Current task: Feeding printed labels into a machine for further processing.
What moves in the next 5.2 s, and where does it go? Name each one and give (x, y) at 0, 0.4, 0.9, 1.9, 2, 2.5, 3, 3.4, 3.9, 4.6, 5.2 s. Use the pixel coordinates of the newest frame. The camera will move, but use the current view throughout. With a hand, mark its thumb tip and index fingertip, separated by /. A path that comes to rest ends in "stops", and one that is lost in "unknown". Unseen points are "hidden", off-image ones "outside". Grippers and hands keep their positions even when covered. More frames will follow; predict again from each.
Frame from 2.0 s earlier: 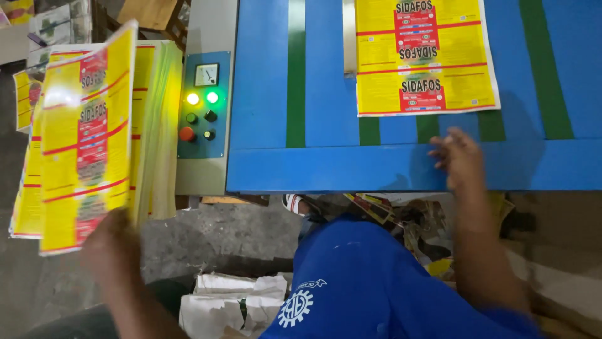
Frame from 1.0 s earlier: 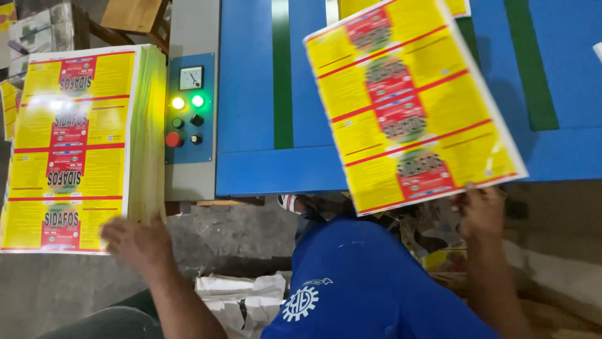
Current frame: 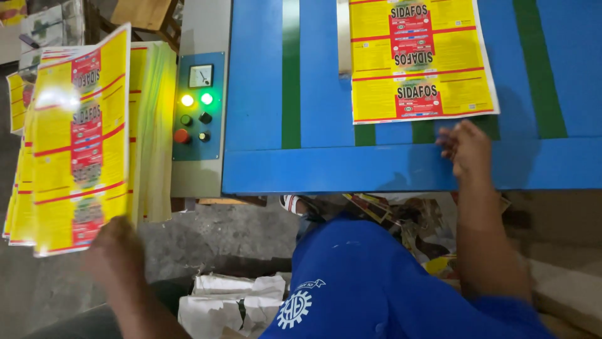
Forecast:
yellow printed label sheet: (86, 146) (222, 136) (357, 97) (405, 50) (406, 25) (406, 25) (406, 25) hidden hidden hidden hidden
yellow printed label sheet: hidden (75, 138) (75, 138) (83, 149) (84, 154) (243, 157) (390, 91) (418, 99) (412, 49) outside hidden
yellow printed label sheet: hidden hidden hidden hidden hidden (72, 132) (72, 132) (72, 132) (74, 135) (254, 144) (412, 92)
left hand: (130, 220)/(131, 223) (312, 152)/(307, 158) (210, 171)/(200, 160) (121, 218)/(112, 234) (128, 215)/(122, 229) (331, 150)/(324, 156) (159, 184)/(152, 183) (138, 218)/(118, 220) (101, 231)/(106, 240) (356, 168)/(341, 153) (134, 206)/(104, 208)
right hand: (456, 126)/(452, 123) (338, 190)/(338, 167) (426, 174)/(422, 175) (455, 117)/(452, 113) (454, 124)/(453, 118) (333, 187)/(335, 161) (451, 177)/(450, 174) (470, 185)/(470, 179) (457, 121)/(453, 118) (342, 178)/(345, 181) (482, 183)/(482, 176)

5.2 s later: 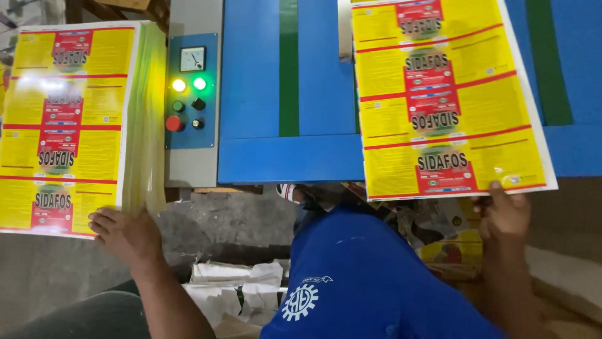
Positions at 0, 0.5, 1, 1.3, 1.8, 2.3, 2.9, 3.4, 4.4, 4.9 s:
yellow printed label sheet: (431, 92) (420, 72) (437, 39) (437, 39) (437, 39) hidden hidden hidden hidden hidden
yellow printed label sheet: (61, 127) (62, 134) (100, 145) (218, 149) (364, 108) (423, 109) (416, 34) (416, 34) hidden hidden
yellow printed label sheet: hidden hidden (175, 179) (190, 176) (235, 167) (223, 133) (246, 123) (326, 135) (427, 107) (434, 50)
yellow printed label sheet: hidden hidden hidden (55, 143) (55, 143) (55, 143) (55, 143) (55, 143) (61, 133) (72, 139)
left hand: (134, 206)/(104, 210) (100, 219)/(100, 229) (156, 199)/(156, 201) (306, 147)/(303, 138) (317, 188)/(305, 170) (258, 191)/(254, 188) (257, 190)/(252, 177) (304, 193)/(300, 174) (109, 214)/(108, 223) (105, 212)/(106, 209)
right hand: (491, 181)/(491, 174) (473, 146)/(470, 140) (429, 152)/(427, 142) (329, 191)/(327, 162) (440, 171)/(440, 167) (474, 186)/(475, 180) (450, 128)/(446, 124) (393, 172)/(394, 165) (477, 159)/(478, 152) (459, 162)/(459, 152)

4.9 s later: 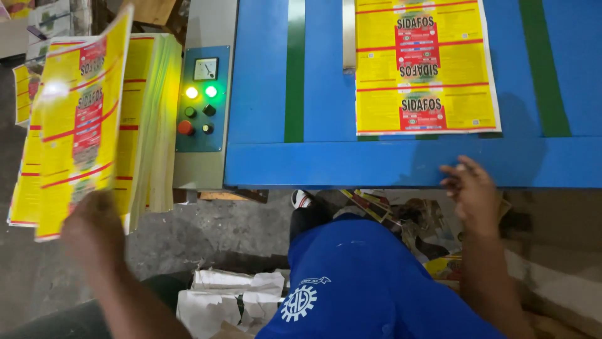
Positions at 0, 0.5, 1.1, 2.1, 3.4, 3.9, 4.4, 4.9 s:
yellow printed label sheet: (87, 127) (272, 148) (425, 106) (413, 39) hidden hidden hidden hidden
yellow printed label sheet: hidden (78, 121) (78, 121) (98, 134) (439, 92) (428, 53) (421, 5) (421, 5)
yellow printed label sheet: hidden hidden hidden hidden (80, 117) (85, 120) (93, 118) (270, 130)
left hand: (112, 201)/(113, 198) (353, 169)/(340, 132) (162, 189)/(116, 189) (148, 195)/(147, 196) (136, 209)/(132, 215) (126, 210)/(129, 220) (123, 190)/(123, 192) (352, 148)/(344, 140)
right hand: (458, 166)/(458, 156) (341, 186)/(339, 168) (482, 188)/(494, 173) (456, 145)/(457, 138) (488, 195)/(487, 188) (469, 137)/(467, 129) (442, 150)/(444, 139) (353, 178)/(349, 174)

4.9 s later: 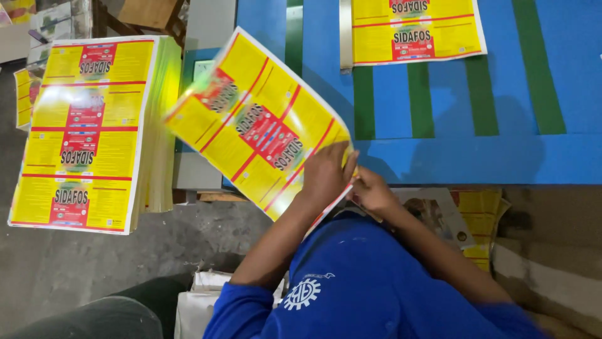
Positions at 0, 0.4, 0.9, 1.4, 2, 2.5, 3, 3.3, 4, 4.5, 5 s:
yellow printed label sheet: (268, 137) (380, 88) (413, 71) (400, 7) (400, 7) (400, 7) hidden hidden hidden hidden hidden
yellow printed label sheet: (82, 129) (82, 129) (82, 129) (81, 131) (269, 132) (396, 97) (421, 87) (415, 47) outside outside hidden
yellow printed label sheet: hidden hidden hidden hidden (82, 125) (82, 125) (81, 123) (83, 127) (226, 142) (368, 98) (417, 86)
left hand: (351, 153)/(342, 145) (202, 167)/(190, 157) (125, 218)/(124, 225) (109, 219)/(112, 224) (360, 151)/(353, 145) (156, 188)/(128, 187) (116, 224)/(117, 235) (117, 221)/(113, 227) (330, 173)/(326, 171) (200, 166)/(195, 162) (118, 219)/(116, 227)
right hand: (352, 182)/(348, 178) (444, 178)/(441, 176) (469, 179)/(468, 172) (459, 127)/(456, 127) (351, 184)/(348, 174) (471, 177)/(471, 174) (471, 174)/(472, 168) (457, 118)/(456, 113) (334, 197)/(332, 172) (441, 176)/(441, 172) (473, 169)/(473, 161)

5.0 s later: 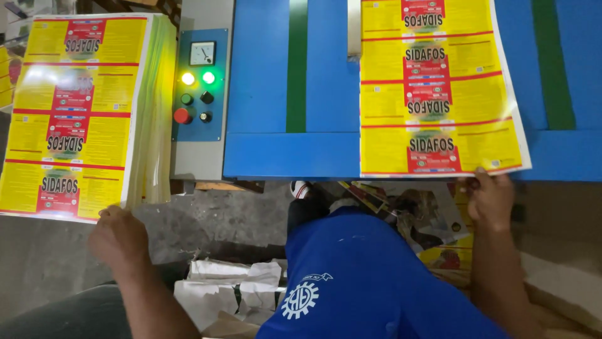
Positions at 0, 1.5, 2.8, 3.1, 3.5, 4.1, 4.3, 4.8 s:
yellow printed label sheet: (428, 81) outside hidden hidden hidden hidden hidden hidden
yellow printed label sheet: (70, 114) (370, 95) outside outside outside hidden hidden hidden
yellow printed label sheet: hidden (82, 111) (88, 121) (217, 119) (320, 113) (425, 77) (424, 45) outside
yellow printed label sheet: hidden hidden hidden (73, 116) (73, 116) (73, 116) (71, 114) (86, 129)
left hand: (118, 213)/(117, 222) (204, 152)/(202, 144) (112, 196)/(110, 199) (302, 146)/(301, 148) (309, 160)/(297, 143) (129, 208)/(118, 214) (121, 209)/(115, 220) (131, 199)/(126, 198)
right hand: (479, 166)/(479, 159) (439, 165)/(437, 161) (437, 151)/(437, 141) (346, 177)/(345, 159) (402, 169)/(398, 173) (482, 160)/(479, 156) (472, 120)/(469, 117) (435, 131)/(432, 125)

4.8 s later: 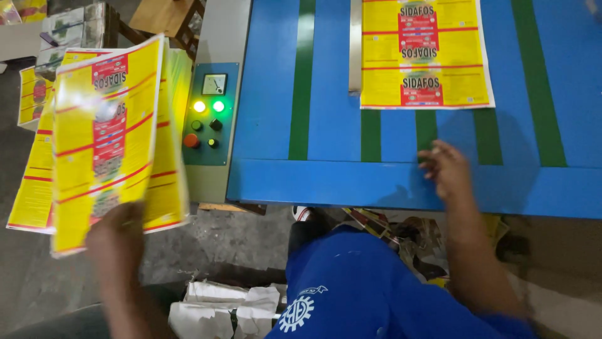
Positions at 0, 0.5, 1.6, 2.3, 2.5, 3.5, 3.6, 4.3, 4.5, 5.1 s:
yellow printed label sheet: (108, 139) (284, 132) (420, 81) (415, 4) (415, 4) hidden hidden hidden hidden hidden
yellow printed label sheet: (165, 160) (165, 160) (136, 131) (156, 132) (227, 103) (407, 91) (408, 81) (396, 46) stops
yellow printed label sheet: (38, 174) (38, 174) (38, 174) (38, 174) (38, 174) (90, 129) (91, 133) (102, 167) (134, 195) (378, 105)
yellow printed label sheet: hidden hidden hidden hidden hidden hidden hidden hidden (116, 168) (113, 140)
left hand: (141, 208)/(137, 207) (360, 170)/(352, 162) (191, 198)/(187, 201) (222, 194)/(218, 186) (304, 184)/(303, 175) (122, 216)/(118, 227) (123, 221)/(119, 228) (147, 218)/(149, 213) (330, 172)/(322, 162) (209, 205)/(193, 183)
right hand: (434, 149)/(431, 142) (358, 184)/(354, 179) (462, 154)/(460, 149) (422, 119)/(417, 116) (346, 169)/(335, 159) (467, 175)/(467, 166) (463, 157)/(462, 148) (430, 164)/(423, 165) (342, 184)/(336, 171) (469, 184)/(469, 177)

